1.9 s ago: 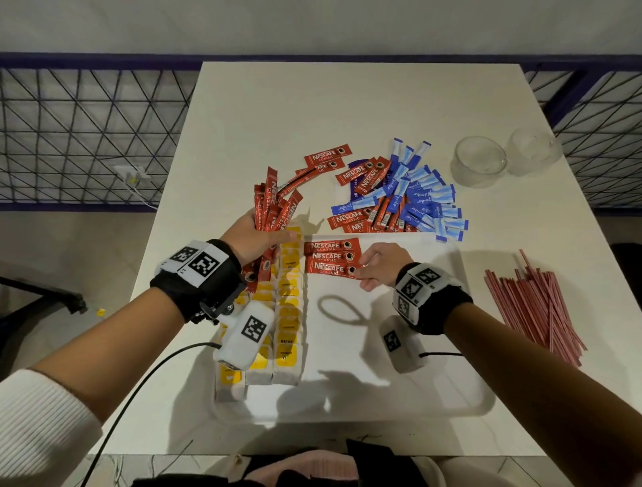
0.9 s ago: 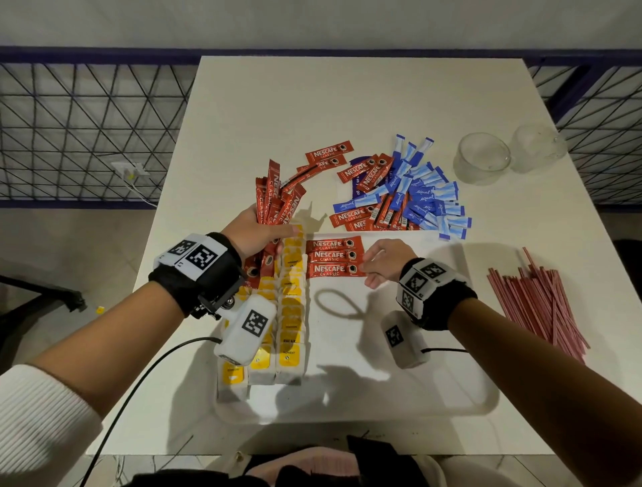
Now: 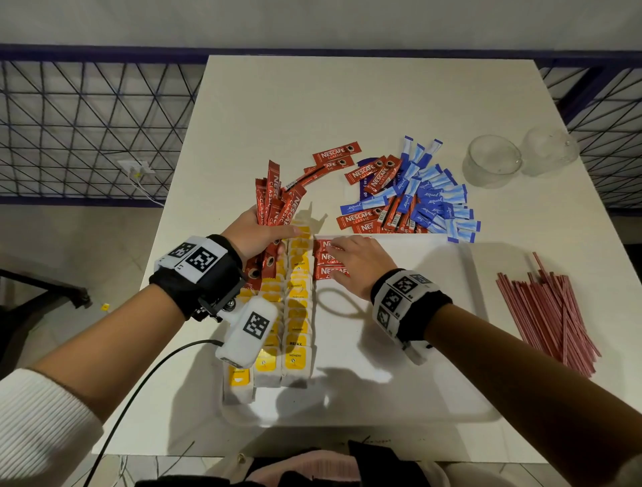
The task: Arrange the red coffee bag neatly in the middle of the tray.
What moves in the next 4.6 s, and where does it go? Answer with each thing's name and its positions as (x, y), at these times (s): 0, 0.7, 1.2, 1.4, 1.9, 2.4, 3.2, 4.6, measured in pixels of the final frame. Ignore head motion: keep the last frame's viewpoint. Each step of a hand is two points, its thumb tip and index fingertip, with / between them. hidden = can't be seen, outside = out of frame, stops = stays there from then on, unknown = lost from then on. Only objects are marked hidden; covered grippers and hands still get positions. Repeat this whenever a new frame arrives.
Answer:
bunch of red Nescafe sachets: (272, 218) (272, 217) (274, 218) (280, 220) (313, 257) (309, 253) (253, 250) (265, 268)
red Nescafe sachet: hidden hidden hidden hidden (346, 252) (342, 309) (311, 288) (355, 295)
left hand: (300, 230)/(289, 226) (300, 230)/(290, 226) (302, 229)/(291, 225) (308, 234)/(300, 226) (343, 272)/(348, 259) (338, 270)/(340, 253) (288, 258)/(281, 249) (303, 273)/(292, 259)
right hand: (328, 268)/(324, 243) (333, 268)/(330, 247) (333, 273)/(328, 262) (333, 258)/(333, 247) (342, 240)/(352, 239) (327, 291)/(336, 285) (368, 289)/(361, 292) (383, 303)/(384, 294)

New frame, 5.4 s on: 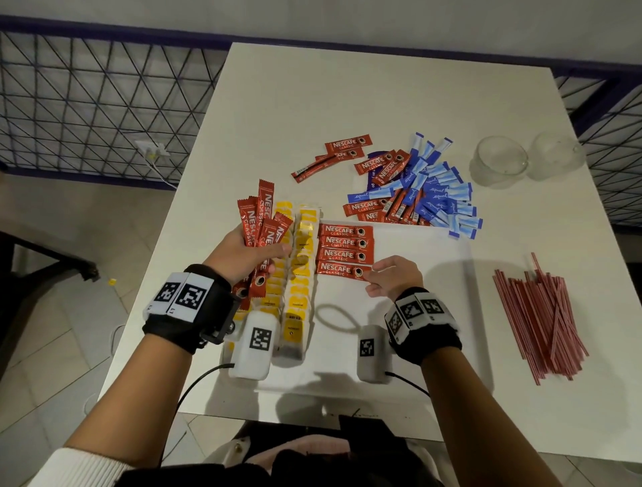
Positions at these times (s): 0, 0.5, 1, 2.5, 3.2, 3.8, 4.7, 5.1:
bunch of red Nescafe sachets: (260, 236) (263, 236) (319, 272) (277, 254) (262, 251) (263, 248) (325, 279) (308, 273)
red Nescafe sachet: hidden hidden (333, 260) (355, 256) (344, 288) (343, 283) (342, 289) (341, 292)
red Nescafe sachet: hidden hidden hidden hidden hidden hidden (356, 257) (394, 257)
left hand: (290, 244)/(281, 236) (295, 243)/(287, 233) (349, 288)/(350, 277) (314, 253)/(304, 248) (293, 253)/(283, 249) (290, 253)/(282, 247) (356, 283)/(351, 288) (340, 270)/(333, 273)
right hand: (363, 273)/(373, 270) (367, 264)/(376, 272) (341, 260)/(343, 257) (383, 267)/(379, 259) (366, 289)/(375, 286) (366, 279)/(374, 281) (357, 252)/(356, 265) (393, 253)/(391, 251)

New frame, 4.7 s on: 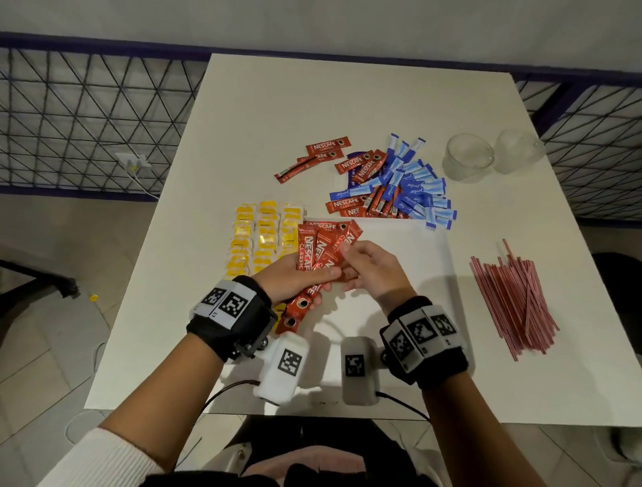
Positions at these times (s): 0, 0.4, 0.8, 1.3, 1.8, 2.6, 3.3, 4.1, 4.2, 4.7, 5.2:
bunch of red Nescafe sachets: (310, 269) (294, 264) (289, 259) (266, 258) (257, 255) (255, 256) (256, 260) (315, 260) (314, 262) (262, 254) (258, 258)
red Nescafe sachet: (339, 246) (374, 244) (333, 266) (349, 278) (333, 292) stops
red Nescafe sachet: hidden hidden hidden hidden hidden hidden hidden (329, 250) (334, 252) (352, 279) (332, 306)
left hand: (340, 271)/(335, 276) (324, 260)/(317, 263) (317, 248)/(306, 266) (290, 237)/(284, 255) (281, 235)/(276, 249) (277, 235)/(273, 248) (281, 239)/(277, 248) (330, 241)/(343, 242) (326, 240)/(335, 238) (279, 230)/(278, 238) (279, 234)/(275, 240)
right hand: (339, 241)/(339, 254) (374, 241)/(371, 239) (340, 265)/(332, 251) (377, 280)/(370, 272) (361, 292)/(362, 290) (353, 286)/(363, 287) (346, 286)/(364, 290) (339, 267)/(337, 276) (344, 268)/(342, 277) (378, 284)/(372, 284) (355, 310)/(358, 312)

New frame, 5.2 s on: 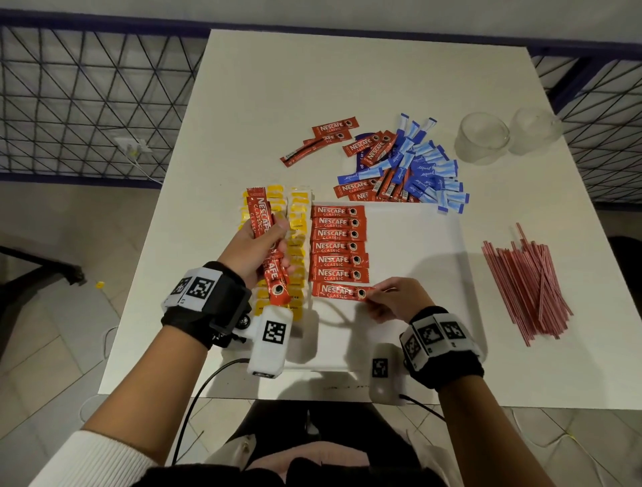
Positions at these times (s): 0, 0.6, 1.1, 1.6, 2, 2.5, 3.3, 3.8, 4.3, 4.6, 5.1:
bunch of red Nescafe sachets: (268, 244) (268, 243) (293, 233) (293, 210) (293, 232) (296, 259) (285, 261) (294, 259) (290, 259) stops
red Nescafe sachet: hidden hidden (305, 268) (341, 249) (369, 253) (356, 269) (340, 306) (341, 306) (335, 305) (334, 308) (336, 301)
left hand: (289, 219)/(285, 225) (290, 219)/(286, 223) (316, 213)/(316, 222) (317, 202)/(314, 204) (314, 231)/(308, 227) (325, 272)/(317, 258) (309, 275)/(298, 256) (316, 274)/(305, 255) (312, 273)/(304, 257) (311, 274)/(302, 255) (311, 272)/(301, 253)
right hand: (366, 295)/(369, 297) (360, 287)/(367, 293) (335, 257)/(344, 267) (353, 262)/(353, 261) (391, 252)/(392, 263) (386, 271)/(381, 278) (370, 306)/(373, 307) (364, 301)/(377, 302) (336, 315)/(341, 293) (331, 310)/(337, 287) (335, 305)/(341, 292)

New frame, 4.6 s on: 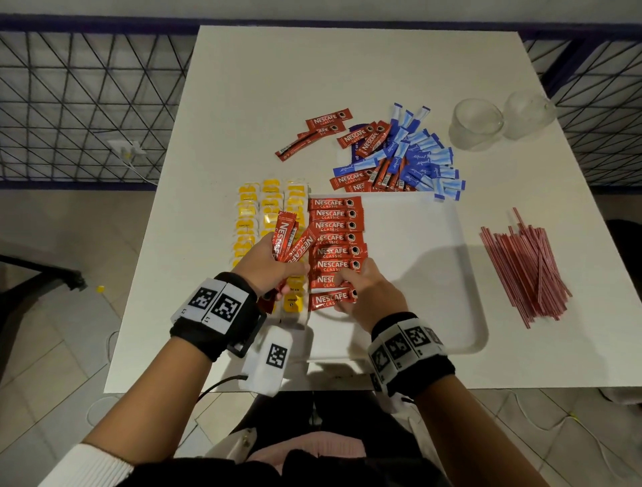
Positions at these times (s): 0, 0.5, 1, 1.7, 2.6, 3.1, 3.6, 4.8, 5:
bunch of red Nescafe sachets: (287, 251) (287, 249) (301, 257) (311, 261) (291, 257) (301, 260) (331, 274) (343, 290) (345, 290)
red Nescafe sachet: hidden hidden hidden (358, 257) (336, 275) (347, 314) (343, 311) (350, 308) (351, 308)
left hand: (310, 266)/(300, 247) (310, 263)/(300, 245) (326, 265)/(317, 243) (335, 259)/(342, 251) (313, 257)/(303, 266) (318, 268)/(310, 264) (337, 296)/(330, 277) (343, 309)/(329, 291) (342, 313)/(331, 290)
right hand: (331, 301)/(336, 278) (335, 296)/(341, 283) (340, 265)/(341, 261) (360, 242)/(361, 240) (354, 291)/(354, 283) (372, 310)/(366, 313) (366, 308)/(375, 307) (365, 292)/(378, 303) (368, 292)/(381, 302)

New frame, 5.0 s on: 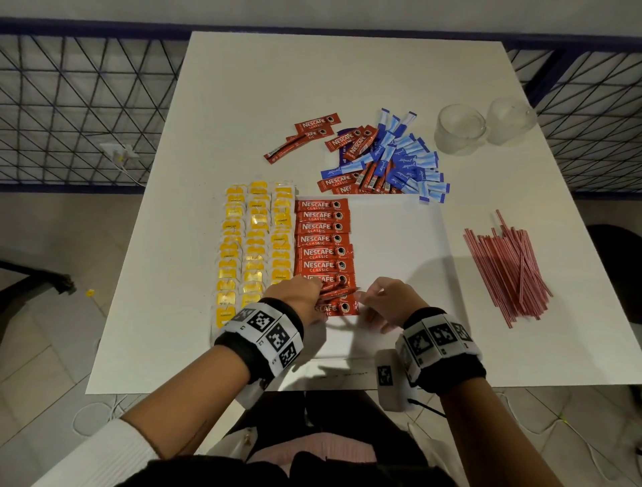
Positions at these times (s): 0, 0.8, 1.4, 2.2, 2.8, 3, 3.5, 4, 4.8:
bunch of red Nescafe sachets: (331, 290) (289, 249) (313, 264) (302, 297) (307, 299) (307, 298) (313, 284) (275, 305) (294, 281)
red Nescafe sachet: hidden (333, 249) (334, 280) (330, 329) (325, 325) (326, 325) (320, 331) stops
red Nescafe sachet: hidden hidden hidden hidden hidden hidden (324, 287) (315, 296) (327, 314)
left hand: (328, 312)/(317, 291) (319, 248)/(308, 258) (337, 281)/(329, 276) (308, 313)/(302, 296) (310, 318)/(305, 292) (310, 315)/(304, 292) (313, 280)/(314, 297) (303, 275)/(305, 289) (329, 285)/(317, 292)
right hand: (352, 292)/(365, 302) (353, 252)/(354, 258) (349, 258)/(354, 258) (358, 329)/(362, 329) (351, 326)/(360, 323) (350, 325)/(360, 323) (330, 281)/(338, 275) (338, 288)/(333, 281) (324, 329)/(333, 329)

